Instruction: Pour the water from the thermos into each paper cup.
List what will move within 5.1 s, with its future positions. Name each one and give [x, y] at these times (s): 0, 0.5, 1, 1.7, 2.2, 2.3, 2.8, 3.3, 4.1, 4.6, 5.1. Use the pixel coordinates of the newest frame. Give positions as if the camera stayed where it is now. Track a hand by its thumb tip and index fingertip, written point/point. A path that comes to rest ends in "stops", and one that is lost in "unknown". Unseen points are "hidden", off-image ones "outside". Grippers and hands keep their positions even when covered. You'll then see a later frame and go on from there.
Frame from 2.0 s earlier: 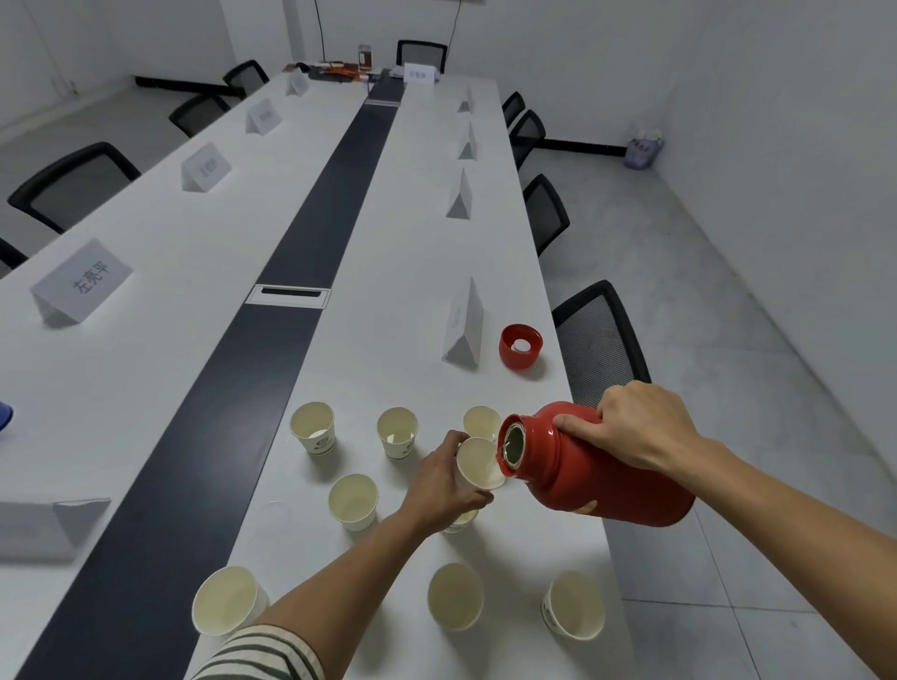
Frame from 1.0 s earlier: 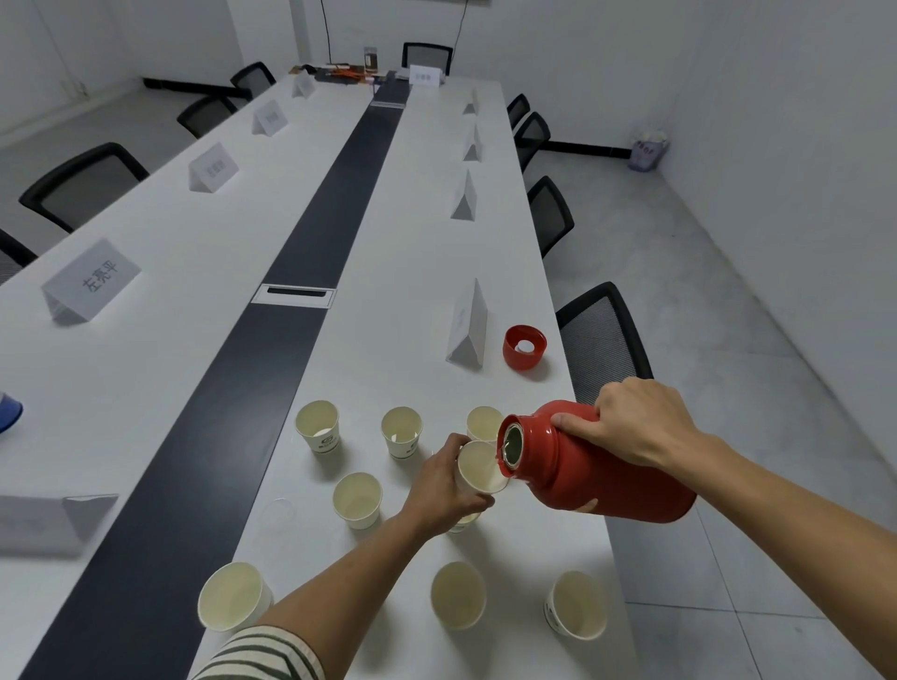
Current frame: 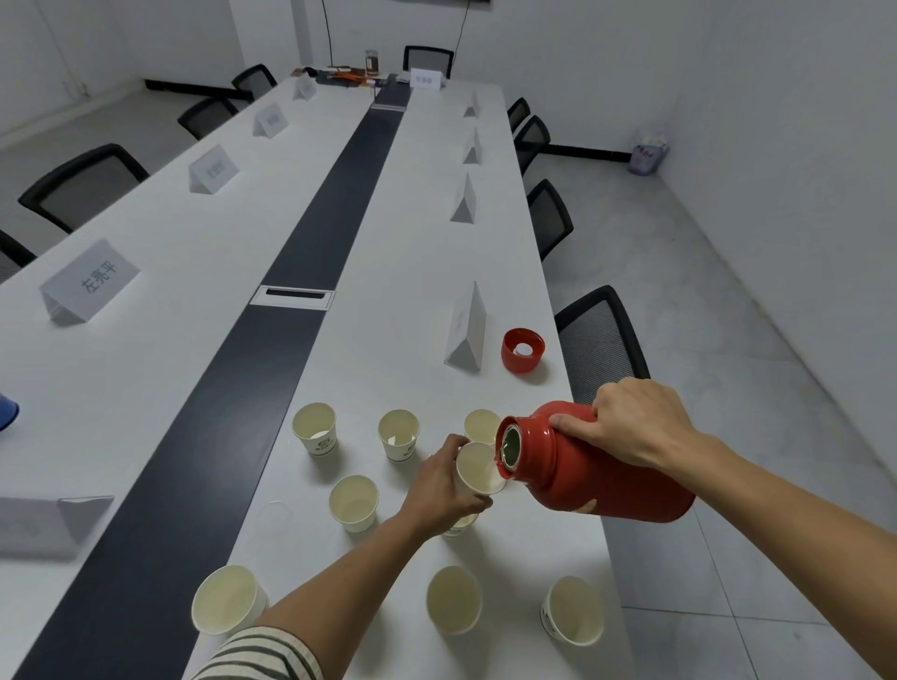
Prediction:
red thermos: [596, 468] [575, 462] [540, 472] [532, 473] [535, 473] [536, 473] [536, 473] [552, 466] [573, 471] [579, 477] [582, 475]
white paper cup: [481, 468] [460, 449] [333, 442] [285, 453] [288, 486] stops
white paper cup: [353, 503] [353, 503] [353, 503] [353, 503] [353, 503] [353, 503] [360, 500] [414, 449] [464, 455] [466, 467] [468, 470]
left hand: [492, 503]/[473, 449] [473, 478]/[454, 423] [357, 464]/[321, 429] [311, 467]/[270, 448] [309, 508]/[273, 482] [306, 510]/[266, 470] [368, 522]/[367, 468] [438, 473]/[406, 432] [474, 490]/[461, 431] [473, 504]/[463, 449] [475, 510]/[465, 453]
right hand: [548, 414]/[615, 431] [577, 397]/[628, 444] [586, 433]/[581, 481] [579, 438]/[576, 486] [582, 441]/[575, 489] [582, 440]/[578, 489] [585, 440]/[584, 488] [587, 422]/[595, 475] [556, 401]/[606, 449] [544, 403]/[596, 437] [544, 399]/[597, 432]

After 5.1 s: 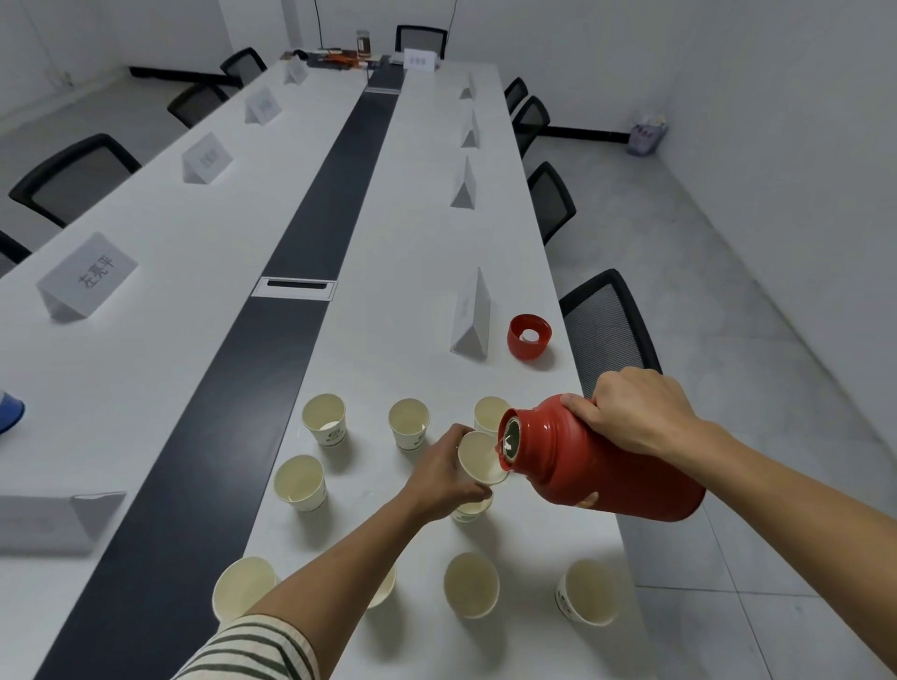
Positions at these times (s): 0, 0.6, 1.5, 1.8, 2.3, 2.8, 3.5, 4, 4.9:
red thermos: [600, 460] [602, 459] [604, 455] [604, 453] [604, 451] [602, 454] [567, 464] [571, 469] [568, 461]
white paper cup: [484, 457] [483, 459] [484, 458] [484, 459] [484, 459] [487, 456] [407, 451] [404, 479] [399, 480]
white paper cup: [472, 508] [472, 508] [472, 508] [472, 508] [472, 508] [472, 508] [472, 508] [472, 508] [470, 459]
left hand: [492, 496]/[478, 441] [491, 498]/[478, 441] [494, 496]/[481, 440] [492, 496]/[479, 439] [494, 497]/[480, 438] [499, 491]/[483, 435] [423, 475]/[396, 441] [420, 506]/[390, 464] [489, 480]/[469, 441]
right hand: [560, 385]/[615, 417] [560, 382]/[615, 414] [558, 378]/[616, 409] [559, 376]/[616, 407] [558, 375]/[617, 404] [570, 380]/[630, 419] [608, 420]/[609, 470] [617, 437]/[623, 488] [601, 424]/[618, 474]

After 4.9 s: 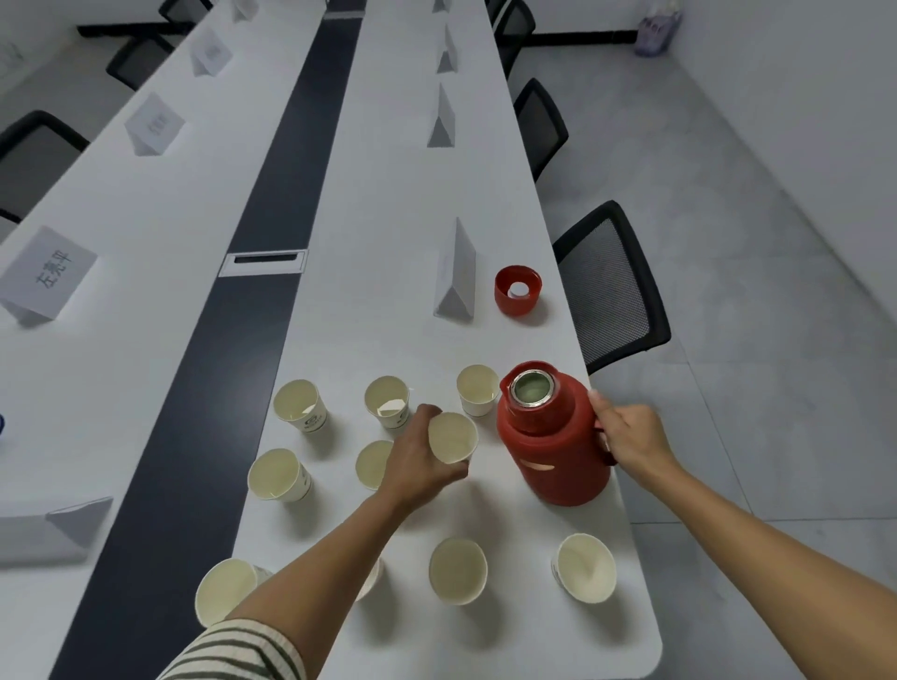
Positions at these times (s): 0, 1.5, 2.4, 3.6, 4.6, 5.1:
red thermos: [554, 436] [584, 440] [593, 440] [594, 437] [597, 442] [604, 442]
white paper cup: [451, 437] [467, 437] [471, 439] [470, 441] [473, 446] [482, 436]
left hand: [469, 463]/[444, 423] [480, 477]/[460, 420] [482, 480]/[462, 423] [481, 483]/[462, 428] [482, 487]/[465, 432] [496, 474]/[474, 417]
right hand: [590, 392]/[609, 448] [534, 363]/[603, 393] [536, 356]/[607, 383] [532, 354]/[602, 381] [536, 358]/[607, 384] [573, 364]/[639, 406]

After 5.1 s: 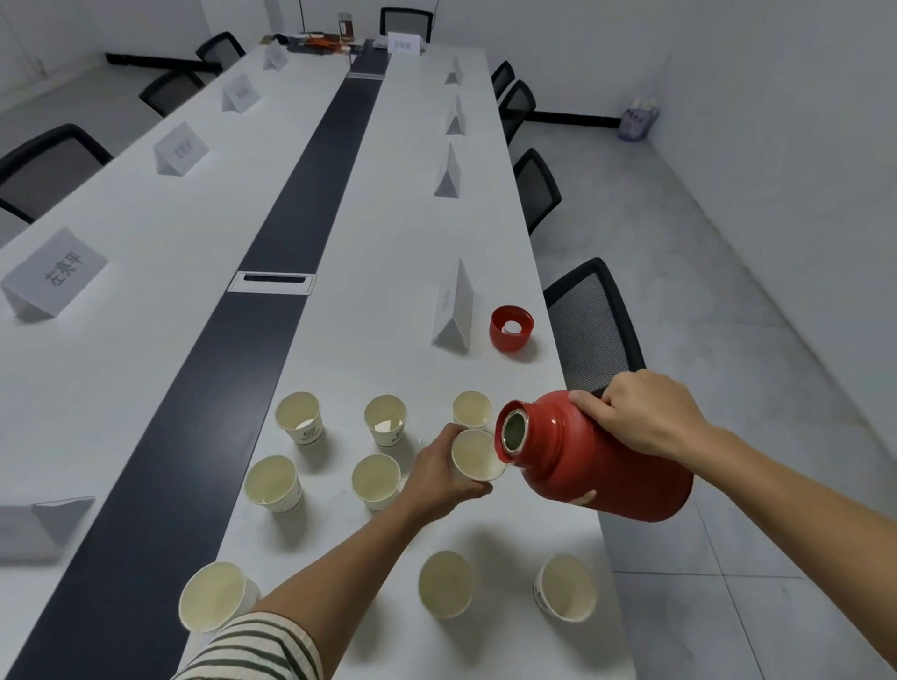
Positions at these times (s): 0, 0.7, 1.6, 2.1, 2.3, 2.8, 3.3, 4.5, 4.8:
red thermos: [591, 457] [569, 462] [547, 476] [537, 479] [537, 479] [561, 477] [598, 457] [602, 463] [604, 467]
white paper cup: [476, 454] [478, 473] [477, 472] [477, 472] [477, 472] [477, 472] [477, 472] hidden hidden
white paper cup: [217, 597] [217, 597] [217, 597] [222, 598] [232, 557] [379, 473] [481, 450] [481, 470] [481, 474]
left hand: [490, 487]/[472, 434] [496, 494]/[472, 457] [334, 528]/[307, 493] [236, 617]/[210, 570] [258, 574]/[224, 532] [405, 499]/[370, 442] [500, 475]/[473, 438] [500, 507]/[482, 447] [497, 513]/[481, 451]
right hand: [567, 386]/[623, 428] [608, 425]/[613, 477] [599, 442]/[577, 478] [583, 454]/[565, 484] [582, 452]/[564, 485] [611, 450]/[589, 481] [623, 406]/[634, 458] [562, 396]/[621, 428] [559, 395]/[619, 426]

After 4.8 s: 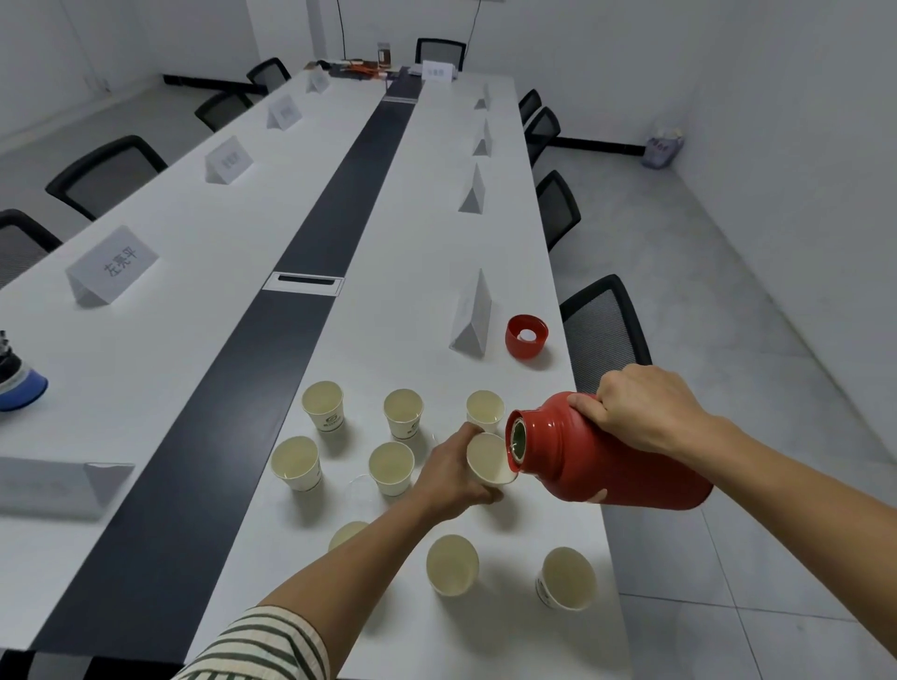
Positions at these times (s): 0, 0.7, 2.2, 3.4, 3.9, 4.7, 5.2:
red thermos: [605, 453] [611, 454] [608, 441] [605, 433] [598, 439] [558, 456] [553, 458]
white paper cup: [491, 458] [486, 460] [486, 454] [485, 449] [488, 444] [328, 447] [280, 525]
left hand: [503, 496]/[492, 437] [501, 498]/[488, 438] [500, 491]/[486, 434] [499, 489]/[486, 433] [502, 483]/[487, 427] [350, 462]/[314, 439] [306, 543]/[269, 521]
right hand: [566, 385]/[621, 415] [567, 382]/[624, 413] [562, 370]/[615, 395] [557, 366]/[611, 389] [571, 366]/[629, 404] [603, 418]/[590, 462] [598, 427]/[581, 460]

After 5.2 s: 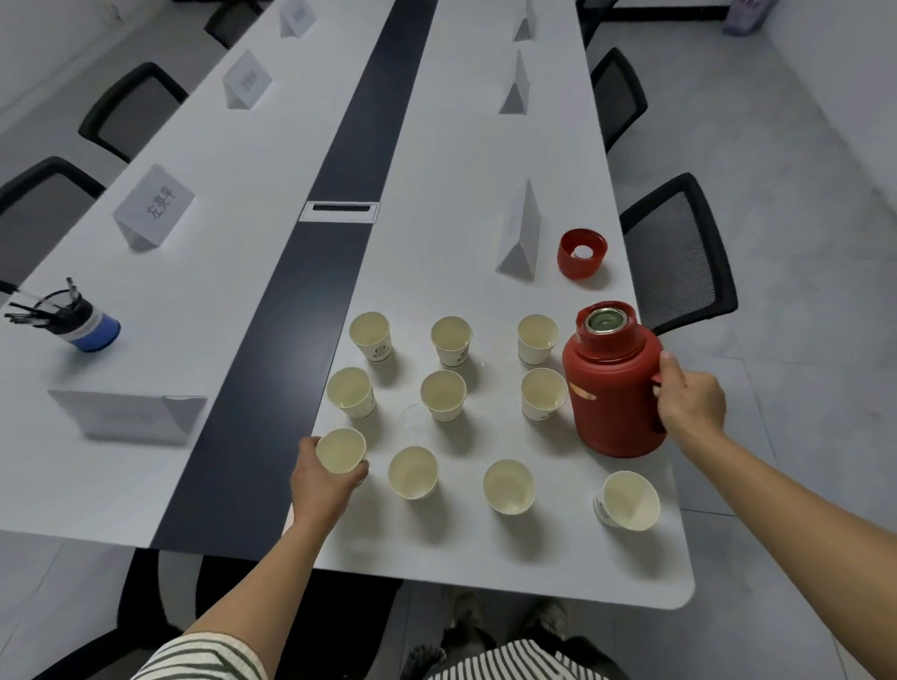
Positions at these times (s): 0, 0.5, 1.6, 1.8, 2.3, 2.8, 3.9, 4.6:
red thermos: [615, 383] [612, 379] [654, 365] [655, 371] [658, 381] [664, 379] [668, 374] [672, 374]
white paper cup: [413, 472] [413, 472] [526, 366] [539, 364] [531, 383] [530, 391] stops
left hand: [367, 466]/[331, 446] [398, 471]/[358, 409] [533, 397]/[508, 353] [547, 399]/[522, 351] [545, 420]/[521, 362] [549, 429]/[526, 369] stops
right hand: [670, 349]/[647, 384] [665, 343]/[649, 385] [681, 293]/[713, 357] [661, 291]/[714, 350] [619, 305]/[692, 336] [610, 301]/[679, 331] [606, 293]/[677, 316] [609, 290]/[680, 315]

